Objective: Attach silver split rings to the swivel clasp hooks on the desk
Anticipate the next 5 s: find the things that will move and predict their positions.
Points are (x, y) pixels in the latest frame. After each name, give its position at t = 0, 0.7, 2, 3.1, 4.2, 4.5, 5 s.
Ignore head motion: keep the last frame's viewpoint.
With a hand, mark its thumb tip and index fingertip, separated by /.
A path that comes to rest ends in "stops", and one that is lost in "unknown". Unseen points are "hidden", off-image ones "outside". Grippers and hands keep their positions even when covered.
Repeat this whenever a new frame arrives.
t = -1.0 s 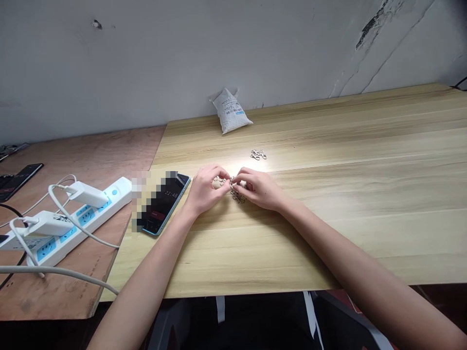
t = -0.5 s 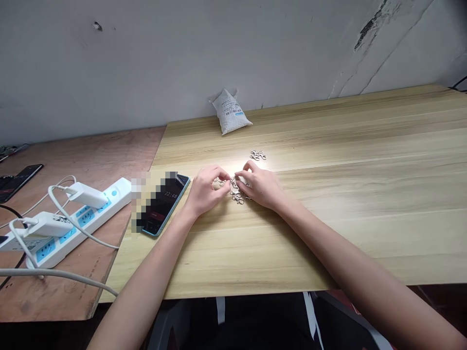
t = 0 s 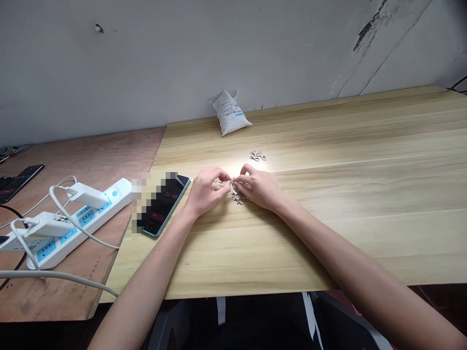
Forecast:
right hand: (236, 183)/(235, 184) (239, 186)/(235, 186) (246, 183)/(240, 182) (247, 184)/(248, 188) (255, 194)/(253, 194) (258, 199)/(257, 199) (258, 201)/(260, 200)

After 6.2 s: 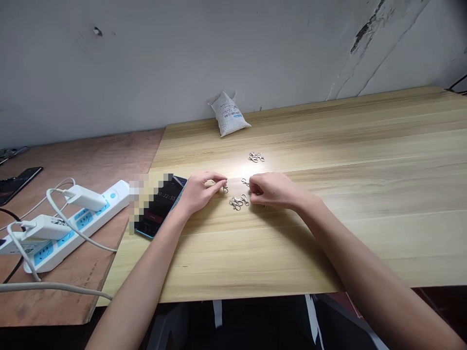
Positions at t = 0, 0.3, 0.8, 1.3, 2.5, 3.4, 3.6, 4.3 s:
silver swivel clasp: hidden hidden hidden hidden (253, 179) (249, 181) (248, 182) (234, 178)
silver split ring: hidden hidden hidden hidden hidden hidden (220, 181) (229, 180)
left hand: (227, 181)/(228, 182) (230, 186)/(230, 188) (230, 188)/(226, 190) (232, 188)/(228, 189) (205, 183)/(204, 185) (219, 185)/(222, 183) (220, 184)/(221, 186) (230, 183)/(232, 178)
right hand: (255, 196)/(257, 196) (251, 192)/(250, 193) (260, 172)/(260, 174) (256, 178)/(255, 179) (255, 181)/(254, 184) (253, 183)/(250, 186) (252, 183)/(250, 186) (241, 178)/(235, 177)

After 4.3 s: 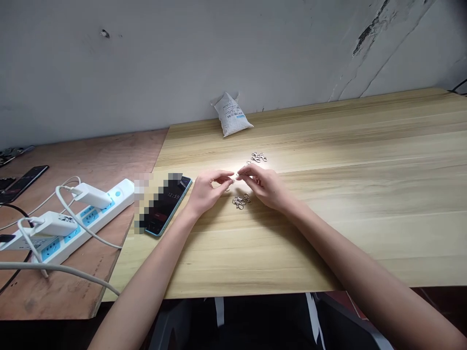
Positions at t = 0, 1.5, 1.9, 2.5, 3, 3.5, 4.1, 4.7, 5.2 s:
right hand: (244, 177)/(239, 176) (242, 178)/(243, 180) (240, 179)/(241, 182) (235, 182)/(230, 185) (237, 178)/(236, 186) (237, 183)/(237, 192) (238, 181)/(238, 190) (241, 176)/(239, 186) (242, 176)/(239, 186)

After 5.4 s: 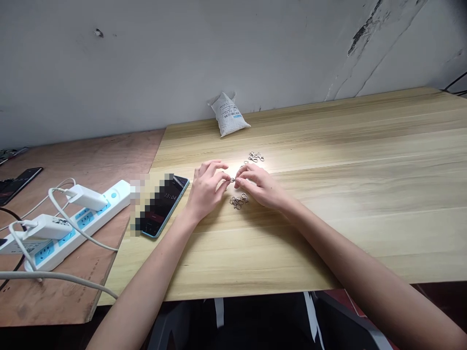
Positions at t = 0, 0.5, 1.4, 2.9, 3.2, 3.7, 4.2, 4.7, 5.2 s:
silver swivel clasp: (233, 180) (256, 166) hidden (266, 167) stops
silver swivel clasp: hidden (246, 181) (243, 183) (247, 185) (246, 184) (242, 186) (237, 180) stops
silver split ring: hidden hidden hidden (228, 177) (229, 182) (229, 188) (232, 181) stops
right hand: (236, 179)/(235, 190) (257, 162)/(256, 167) (245, 179)/(250, 186) (253, 186)/(252, 189) (251, 183)/(252, 188) (251, 185)/(255, 193) (242, 179)/(244, 183) (241, 178)/(241, 181) (240, 182)/(239, 185)

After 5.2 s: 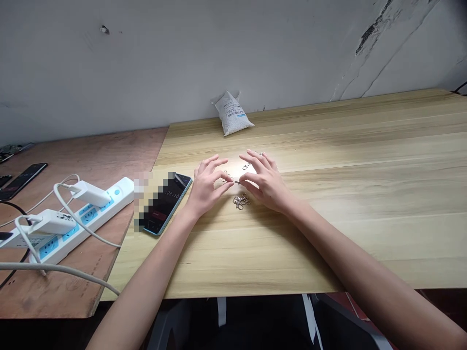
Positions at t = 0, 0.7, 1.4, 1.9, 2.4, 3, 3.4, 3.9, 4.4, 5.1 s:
silver swivel clasp: (238, 182) (239, 181) (235, 179) (235, 177) (244, 172) (244, 172) (244, 172) (244, 172) (244, 172) hidden
silver swivel clasp: hidden hidden hidden hidden hidden (239, 200) (235, 196) (236, 193) (239, 186) (240, 180)
right hand: (243, 182)/(242, 185) (244, 179)/(242, 183) (242, 179)/(238, 184) (242, 176)/(241, 180) (250, 182)/(245, 183) (250, 198)/(240, 199) (240, 195)/(238, 198) (240, 193)/(239, 194) (245, 184)/(247, 190) (245, 179)/(244, 182)

